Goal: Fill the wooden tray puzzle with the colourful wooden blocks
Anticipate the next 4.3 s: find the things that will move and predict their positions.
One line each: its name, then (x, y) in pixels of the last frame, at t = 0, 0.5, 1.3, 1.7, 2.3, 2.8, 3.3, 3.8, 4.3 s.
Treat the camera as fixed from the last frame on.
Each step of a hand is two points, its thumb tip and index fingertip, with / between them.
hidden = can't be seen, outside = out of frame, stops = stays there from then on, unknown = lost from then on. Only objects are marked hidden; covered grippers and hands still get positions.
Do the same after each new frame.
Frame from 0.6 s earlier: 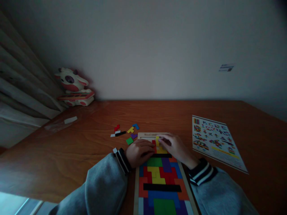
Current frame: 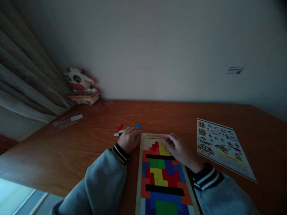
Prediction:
yellow T-shaped block: (135, 130) (136, 130) (137, 135) (147, 138) (153, 142) (153, 143) (151, 143) (151, 143) hidden
blue block: (139, 126) (139, 126) (139, 126) (139, 126) (139, 126) (139, 126) (139, 129) (135, 129) (158, 141)
left hand: (142, 136)/(144, 134) (137, 133)/(138, 130) (135, 137)/(138, 134) (147, 142)/(147, 137) (151, 149)/(154, 145) (152, 150)/(154, 145) (139, 131)/(141, 127) (140, 131)/(137, 126) (155, 140)/(157, 136)
right hand: (163, 141)/(161, 138) (164, 141)/(161, 139) (164, 141)/(162, 138) (164, 140)/(162, 139) (164, 142)/(161, 141) (162, 145)/(159, 143) (164, 141)/(161, 139) (166, 139)/(163, 137) (160, 147)/(158, 139)

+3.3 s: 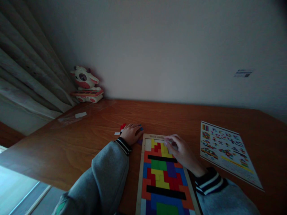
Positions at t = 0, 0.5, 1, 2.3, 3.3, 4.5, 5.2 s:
blue block: (141, 128) (138, 128) (161, 141) (159, 141) (160, 141) stops
left hand: (142, 130)/(143, 127) (142, 131)/(139, 125) (158, 140)/(160, 136) (155, 148)/(158, 146) (150, 144)/(156, 143) (147, 143)/(151, 141) (144, 147)/(152, 145)
right hand: (166, 142)/(163, 140) (168, 140)/(166, 138) (163, 147)/(160, 139) (166, 145)/(161, 141) stops

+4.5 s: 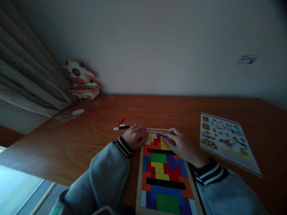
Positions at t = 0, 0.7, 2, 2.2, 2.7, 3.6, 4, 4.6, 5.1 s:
long black bar block: (124, 127) (124, 127) (125, 128) (126, 129) (129, 131) (131, 130) (135, 126) (131, 131) hidden
left hand: (146, 137)/(150, 135) (143, 142)/(151, 139) (125, 132)/(128, 126) (126, 132)/(130, 128) (130, 132)/(134, 129) (131, 130)/(136, 128) (135, 128)/(137, 125) (131, 131)/(132, 129) (146, 143)/(151, 137)
right hand: (165, 139)/(160, 134) (165, 139)/(161, 135) (165, 139)/(160, 134) (165, 139)/(161, 134) (165, 138)/(161, 134) (175, 127)/(172, 125) (175, 127)/(173, 125) (168, 133)/(166, 133) (166, 138)/(159, 134)

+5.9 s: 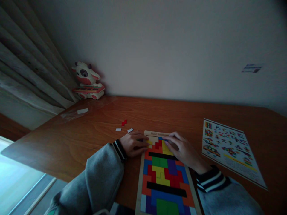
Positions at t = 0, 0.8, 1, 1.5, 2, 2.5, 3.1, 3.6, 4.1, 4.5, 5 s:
yellow T-shaped block: (150, 143) (149, 140) (150, 140) (149, 140) (148, 134) hidden hidden hidden (140, 131) stops
left hand: (146, 149)/(150, 146) (147, 147)/(150, 142) (147, 142)/(150, 138) (150, 145)/(149, 137) (145, 135)/(148, 131) (155, 142)/(157, 136) (154, 145)/(155, 136) (149, 134)/(150, 131) (156, 144)/(160, 140) (157, 146)/(161, 143) (157, 148)/(161, 146)
right hand: (167, 143)/(162, 139) (167, 143)/(162, 139) (167, 142)/(163, 139) (169, 140)/(164, 138) (170, 138)/(167, 136) (168, 140)/(164, 137) (169, 139)/(166, 137) (176, 133)/(173, 132) (178, 136)/(173, 136) (178, 136)/(172, 135) (175, 138)/(169, 135)

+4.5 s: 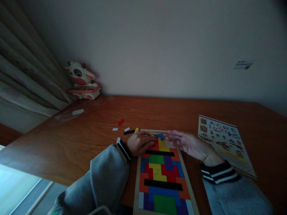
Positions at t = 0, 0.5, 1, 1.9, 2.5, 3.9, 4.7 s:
yellow L-shaped block: (161, 143) (161, 143) (161, 143) (161, 143) (161, 141) (166, 136) (166, 140)
blue block: (160, 136) (159, 136) (160, 136) (162, 129) stops
right hand: (174, 133)/(168, 132) (171, 135)/(165, 133) (171, 134)/(166, 134) (167, 136)/(164, 134) (161, 144)/(157, 138) (167, 133)/(165, 130) (169, 139)/(165, 134)

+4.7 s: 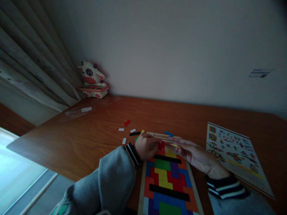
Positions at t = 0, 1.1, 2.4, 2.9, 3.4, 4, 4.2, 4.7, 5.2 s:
yellow L-shaped block: (174, 145) (178, 137) (180, 135) (180, 135) (181, 134) (178, 135) (178, 135) (168, 138) hidden
yellow T-shaped block: (143, 132) (143, 132) hidden (143, 133) (153, 131) (159, 130) (158, 130) (168, 141) (161, 128)
red block: (161, 145) (175, 135) (182, 138) (182, 138) (182, 140) (180, 142) (182, 133) hidden hidden
left hand: (157, 147)/(161, 142) (144, 132)/(146, 128) (144, 143)/(148, 135) (143, 136)/(144, 129) (151, 137)/(148, 128) (161, 136)/(158, 134) (160, 135)/(158, 135) (167, 145)/(171, 145) (161, 134)/(162, 135)
right hand: (176, 144)/(173, 139) (180, 136)/(180, 132) (182, 134)/(181, 131) (181, 133)/(181, 132) (184, 132)/(183, 131) (181, 134)/(179, 128) (180, 134)/(179, 131) (172, 141)/(170, 140) (172, 141)/(169, 137)

